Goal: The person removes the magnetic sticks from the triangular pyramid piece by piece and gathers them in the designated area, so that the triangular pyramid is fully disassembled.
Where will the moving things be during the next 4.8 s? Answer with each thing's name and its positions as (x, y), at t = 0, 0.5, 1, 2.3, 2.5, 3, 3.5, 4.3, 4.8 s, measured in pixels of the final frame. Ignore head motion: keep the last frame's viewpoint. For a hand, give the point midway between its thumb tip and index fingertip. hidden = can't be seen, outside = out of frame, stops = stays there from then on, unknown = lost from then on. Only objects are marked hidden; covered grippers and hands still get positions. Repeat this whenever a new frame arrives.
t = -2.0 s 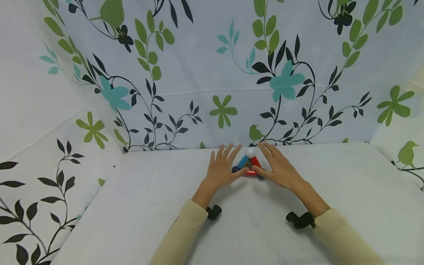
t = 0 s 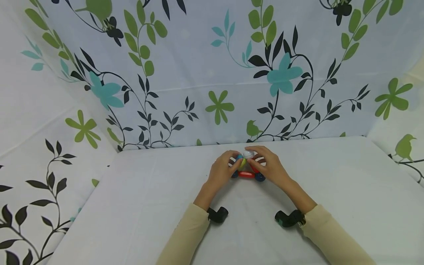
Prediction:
white magnetic ball: (248, 154) (249, 155) (249, 155) (249, 155) (249, 154) (256, 151) (264, 149) (272, 158) (271, 159)
dark blue magnetic ball: (235, 174) (235, 174) (235, 174) (229, 168) stops
light blue magnetic stick: (238, 158) (231, 160) (228, 164) hidden hidden hidden hidden hidden hidden
light blue magnetic stick: hidden hidden hidden hidden hidden (251, 155) (255, 153) (260, 157) (259, 158)
red magnetic stick: (254, 168) (255, 168) (256, 169) (256, 167) (256, 167) (258, 164) (262, 162) (265, 167) (264, 167)
left hand: (238, 158) (228, 154) (223, 158) (236, 169) (236, 169) (236, 168) (236, 168) (232, 166) (231, 164)
right hand: (244, 155) (244, 156) (244, 155) (244, 155) (245, 155) (251, 151) (261, 149) (268, 158) (267, 159)

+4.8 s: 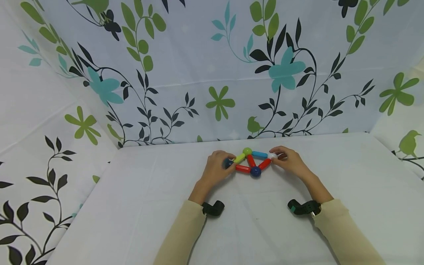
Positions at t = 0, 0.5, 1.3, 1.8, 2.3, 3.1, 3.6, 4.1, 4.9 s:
white magnetic ball: (272, 156) (265, 159) (257, 165) stops
dark blue magnetic ball: (256, 172) (246, 174) (237, 171) (237, 171) (238, 173) (236, 177) stops
dark blue magnetic ball: (227, 163) (221, 164) (212, 166) stops
lime green magnetic ball: (247, 152) (241, 153) (235, 154) (235, 155) (235, 155) (235, 153) hidden hidden hidden
light blue magnetic stick: (260, 155) (253, 157) (245, 160) (245, 160) (246, 160) (248, 160) (247, 161) (247, 160) (244, 159)
lime green magnetic stick: (239, 158) (233, 159) hidden hidden hidden (222, 159) (220, 161) (220, 160) hidden
red magnetic stick: (265, 164) (256, 167) (247, 170) (247, 171) (247, 174) (249, 177) stops
red magnetic stick: (242, 169) (233, 169) hidden hidden hidden hidden hidden hidden hidden
red magnetic stick: (251, 161) (243, 163) hidden hidden hidden hidden hidden hidden (237, 164)
left hand: (232, 161) (236, 161) (244, 170) (244, 170) (246, 174) (246, 168) (247, 162) (247, 160) (240, 157)
right hand: (268, 155) (260, 159) (253, 165) stops

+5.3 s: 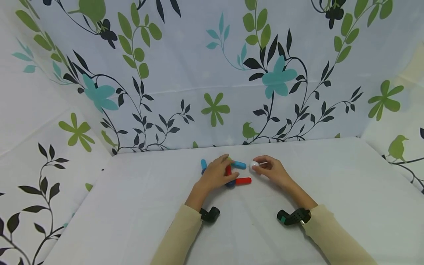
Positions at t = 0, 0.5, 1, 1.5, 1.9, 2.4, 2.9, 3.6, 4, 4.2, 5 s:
white magnetic ball: (254, 166) (253, 158) (250, 153) (249, 154) (247, 155) (240, 157) stops
red magnetic stick: (244, 181) (243, 181) (243, 182) (243, 182) (243, 182) (243, 182) (242, 182) (242, 182) (242, 182) (243, 182) (253, 170)
left hand: (233, 168) (234, 177) (230, 182) stops
right hand: (250, 163) (250, 156) (248, 151) (248, 152) (250, 152) (247, 159) (240, 173) (238, 181) (238, 182) (239, 182) (249, 171)

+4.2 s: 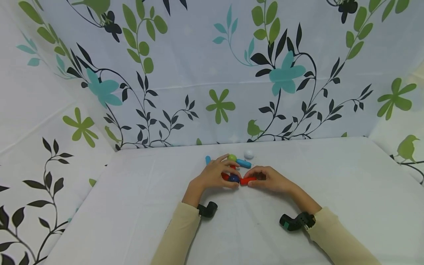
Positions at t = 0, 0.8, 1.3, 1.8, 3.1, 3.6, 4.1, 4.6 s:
dark blue magnetic ball: (234, 179) (234, 178) (234, 179) (234, 179) (234, 179) (233, 182) (234, 181) (236, 191)
red magnetic stick: (248, 180) (258, 169) (261, 164) (263, 158) stops
red magnetic stick: (225, 177) (226, 176) (226, 176) (225, 176) (225, 177) (225, 177) (226, 178) (224, 186)
red magnetic stick: (233, 167) (233, 167) (233, 168) (232, 168) (233, 168) (232, 170) (233, 169) (234, 178)
left hand: (235, 181) (235, 182) (234, 182) (234, 182) (235, 182) (234, 172) (226, 164) (229, 166)
right hand: (243, 180) (254, 170) (257, 164) (259, 158) (261, 154) (261, 154) (252, 164) (243, 170)

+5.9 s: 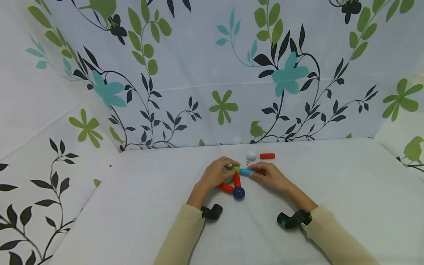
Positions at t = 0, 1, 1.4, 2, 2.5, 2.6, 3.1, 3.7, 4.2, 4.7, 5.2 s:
dark blue magnetic ball: (239, 193) (239, 192) (239, 192) (239, 192) (240, 192) (240, 192) (240, 193) (240, 195) (247, 189) stops
light blue magnetic stick: (247, 172) (252, 170) (259, 167) (267, 164) stops
left hand: (235, 167) (235, 167) (234, 167) (235, 167) (234, 170) (234, 171) (235, 175) (235, 179) (234, 174) (238, 177) (238, 177)
right hand: (245, 172) (251, 171) (257, 167) (264, 164) (267, 163) (267, 163) (267, 161) (263, 162) (255, 169) (247, 178) (243, 186)

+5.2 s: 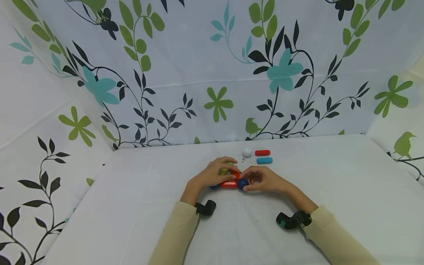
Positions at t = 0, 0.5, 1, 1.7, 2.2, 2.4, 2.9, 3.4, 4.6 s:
dark blue magnetic ball: (243, 184) (243, 184) (244, 181) (244, 181) (245, 180) (245, 177) (248, 167) (247, 162) (248, 163)
left hand: (234, 175) (233, 172) (234, 177) (233, 182) (233, 183) (233, 183) (233, 183) (232, 183) (231, 167)
right hand: (239, 183) (239, 183) (239, 180) (239, 182) (240, 181) (241, 178) (244, 167) (244, 163) (242, 163)

